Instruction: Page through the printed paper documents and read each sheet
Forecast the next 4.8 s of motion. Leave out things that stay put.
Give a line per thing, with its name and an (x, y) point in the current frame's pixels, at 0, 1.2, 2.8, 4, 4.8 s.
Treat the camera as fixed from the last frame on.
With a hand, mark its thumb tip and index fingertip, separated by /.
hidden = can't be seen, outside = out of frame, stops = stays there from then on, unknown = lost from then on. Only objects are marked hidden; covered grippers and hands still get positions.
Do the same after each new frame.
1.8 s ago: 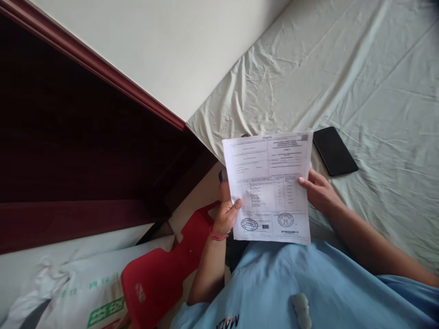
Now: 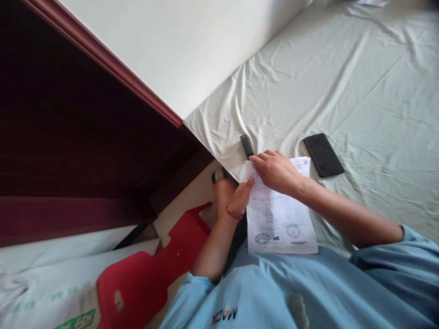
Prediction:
stack of printed white paper documents: (281, 207) (283, 193) stops
right hand: (254, 165)/(252, 166) (260, 153)/(260, 157) (242, 127)/(244, 119) (311, 159)/(329, 153) (322, 162)/(321, 155)

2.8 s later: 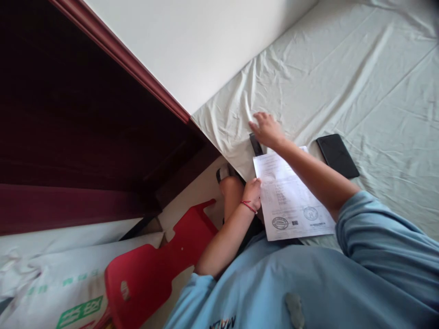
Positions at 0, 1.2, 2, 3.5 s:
right hand: (253, 124)/(254, 116) (323, 160)/(342, 154) (335, 164)/(334, 156) (339, 163)/(335, 162)

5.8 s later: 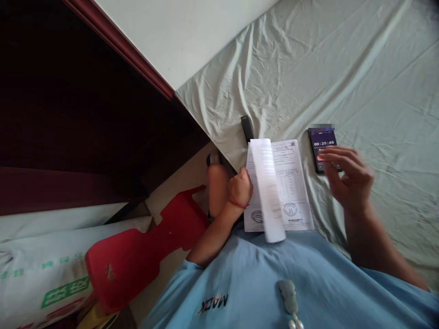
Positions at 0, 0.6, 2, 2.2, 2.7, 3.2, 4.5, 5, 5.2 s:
stack of printed white paper documents: (276, 187) (270, 189) (269, 182) (268, 182) (269, 183) (269, 183) (267, 185) (260, 183) (263, 185)
left hand: (250, 173)/(249, 176) (242, 173)/(242, 180) (254, 193)/(257, 192) (253, 192)/(255, 190) (254, 191)/(255, 190) (256, 193)/(256, 191) (258, 191)/(257, 191) unknown
right hand: (326, 164)/(317, 161) (281, 177)/(279, 180) (293, 161)/(295, 168) (293, 162)/(296, 164) (290, 166)/(292, 162) (290, 165)/(292, 172) (272, 202)/(258, 188) (262, 222)/(247, 217) (274, 180)/(268, 170)

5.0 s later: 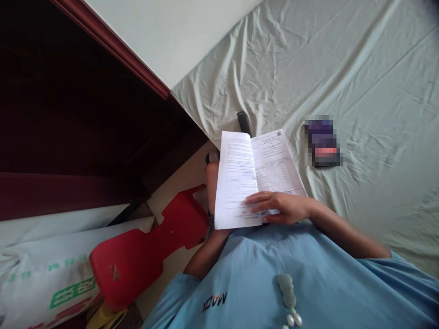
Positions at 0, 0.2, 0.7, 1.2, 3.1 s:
stack of printed white paper documents: (259, 179) (262, 181) (270, 178) (271, 178) (266, 179)
right hand: (262, 218)/(247, 213) (272, 175)/(266, 166) (290, 164)/(290, 156) (291, 164)/(284, 152) (264, 192)/(254, 167)

